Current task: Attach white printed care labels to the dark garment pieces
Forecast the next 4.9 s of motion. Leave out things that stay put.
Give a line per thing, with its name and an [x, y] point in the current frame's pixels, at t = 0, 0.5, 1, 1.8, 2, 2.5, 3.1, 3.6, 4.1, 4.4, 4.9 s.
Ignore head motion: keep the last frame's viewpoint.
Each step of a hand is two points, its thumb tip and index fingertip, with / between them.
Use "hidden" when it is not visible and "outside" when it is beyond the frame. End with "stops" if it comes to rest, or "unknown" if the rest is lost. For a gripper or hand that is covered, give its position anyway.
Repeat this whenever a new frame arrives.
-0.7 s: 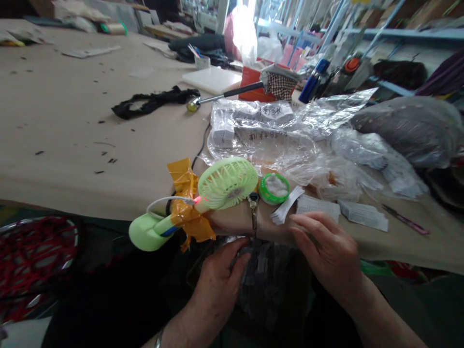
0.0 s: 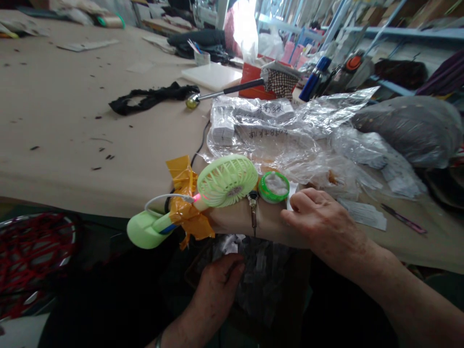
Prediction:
white printed care label set: hidden hidden [293, 211] [296, 258] [293, 265] [302, 267] [298, 274] [300, 277] [298, 274] [292, 274] [294, 285]
left hand: [242, 265]/[249, 264] [245, 270]/[252, 270] [261, 275]/[268, 278] [308, 244]/[312, 250] [303, 250]/[307, 253] [313, 256]/[319, 256] [310, 255]/[314, 260] [312, 260]/[313, 266] [313, 260]/[313, 263] [306, 258]/[307, 260] [307, 264]/[313, 273]
right hand: [292, 217]/[290, 224] [314, 225]/[303, 211] [301, 233]/[294, 231] [314, 254]/[311, 237] [310, 233]/[308, 221] [314, 279]/[307, 281] [329, 266]/[325, 249] [364, 243]/[358, 235] [310, 295]/[299, 298] [302, 293]/[292, 297] [313, 275]/[310, 255]

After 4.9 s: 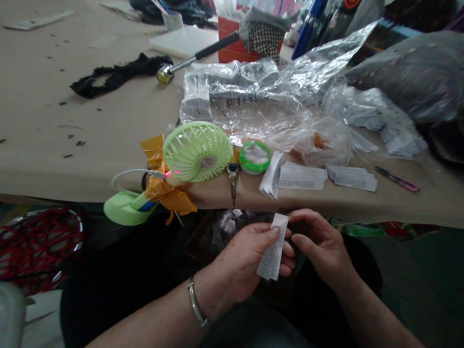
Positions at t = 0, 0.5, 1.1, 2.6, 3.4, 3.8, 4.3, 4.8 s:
white printed care label set: [273, 247] [279, 264] [266, 255] [234, 216] [233, 228] [228, 220] hidden hidden
white printed care label set: hidden hidden hidden hidden hidden hidden [276, 203] [271, 229]
left hand: [285, 228]/[292, 236] [295, 246]/[299, 270] [281, 237]/[286, 251] [229, 213]/[236, 218] [229, 217]/[237, 222] [235, 226]/[241, 220] [272, 210]/[281, 219] [278, 213]/[283, 218]
right hand: [292, 237]/[290, 219] [291, 255]/[278, 241] [280, 244]/[273, 223] [240, 212]/[238, 217] [241, 221]/[238, 214] [277, 205]/[274, 189] [288, 225]/[279, 225] [291, 202]/[293, 184]

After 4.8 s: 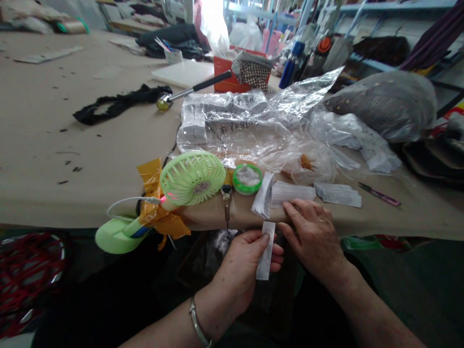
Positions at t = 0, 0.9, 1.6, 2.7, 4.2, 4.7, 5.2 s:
white printed care label set: [265, 250] [277, 255] [279, 258] [270, 260] [268, 276] [253, 277] [233, 247]
left hand: [272, 233]/[277, 238] [286, 237]/[292, 240] [289, 241]/[293, 246] [283, 246]/[281, 246] [278, 256]/[285, 272] [261, 255]/[269, 266] [233, 250]/[242, 250]
right hand: [284, 222]/[285, 203] [286, 268]/[279, 270] [325, 224]/[333, 201] [277, 274]/[266, 275] [280, 262]/[272, 237] [267, 250]/[264, 246] [238, 241]/[238, 248]

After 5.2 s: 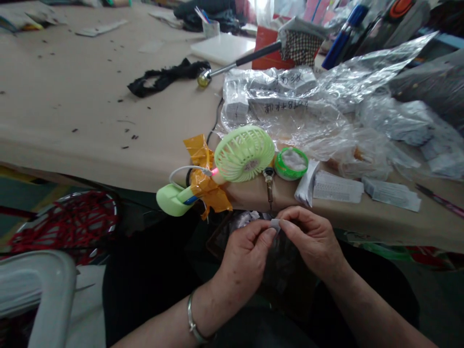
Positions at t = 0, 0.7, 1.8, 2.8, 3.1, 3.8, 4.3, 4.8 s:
white printed care label set: [275, 226] [270, 218] [248, 213] hidden hidden hidden hidden hidden
white printed care label set: hidden hidden hidden [315, 206] [315, 225] [319, 243] [320, 252] [317, 254]
left hand: [275, 229]/[283, 231] [266, 215]/[273, 219] [261, 226]/[267, 218] [311, 215]/[322, 225] [324, 216]/[327, 221] [325, 226]/[334, 227] [341, 239]/[344, 238] [333, 234]/[334, 241]
right hand: [281, 222]/[279, 228] [276, 213]/[274, 218] [299, 176]/[296, 161] [329, 233]/[321, 232] [331, 241]/[324, 228] [333, 248]/[325, 249] [323, 260]/[318, 265] [366, 217]/[382, 196]

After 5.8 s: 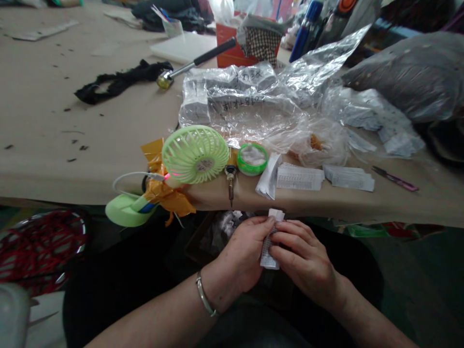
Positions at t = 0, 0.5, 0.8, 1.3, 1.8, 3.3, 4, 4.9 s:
white printed care label set: [271, 240] [274, 250] [277, 261] [269, 253] [255, 248] [231, 216] [224, 222] hidden
left hand: [286, 219]/[283, 224] [285, 228]/[294, 236] [294, 242]/[297, 258] [282, 232]/[287, 247] [265, 228]/[271, 242] [228, 212]/[235, 217] [232, 224]/[236, 214] [280, 210]/[283, 214]
right hand: [281, 254]/[269, 254] [293, 243]/[291, 221] [291, 253]/[280, 236] [283, 238]/[276, 219] [268, 228]/[266, 225] [236, 210]/[234, 214] [275, 213]/[269, 204] [286, 239]/[276, 229]

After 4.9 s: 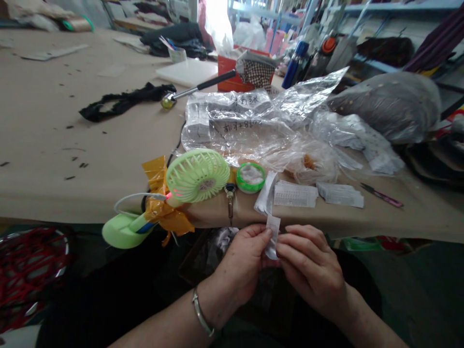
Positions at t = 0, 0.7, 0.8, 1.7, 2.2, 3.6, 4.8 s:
white printed care label set: [273, 238] [272, 254] [277, 253] [276, 258] [276, 263] [270, 276] [257, 280]
left hand: [278, 228]/[282, 232] [283, 237]/[291, 237] [288, 240]/[294, 238] [283, 241]/[286, 246] [293, 244]/[297, 248] [282, 254]/[290, 268] [272, 261]/[277, 273]
right hand: [286, 258]/[276, 248] [293, 246]/[286, 246] [285, 260]/[280, 264] [326, 221]/[331, 203] [303, 264]/[295, 264] [278, 246]/[281, 252] [269, 261]/[259, 245]

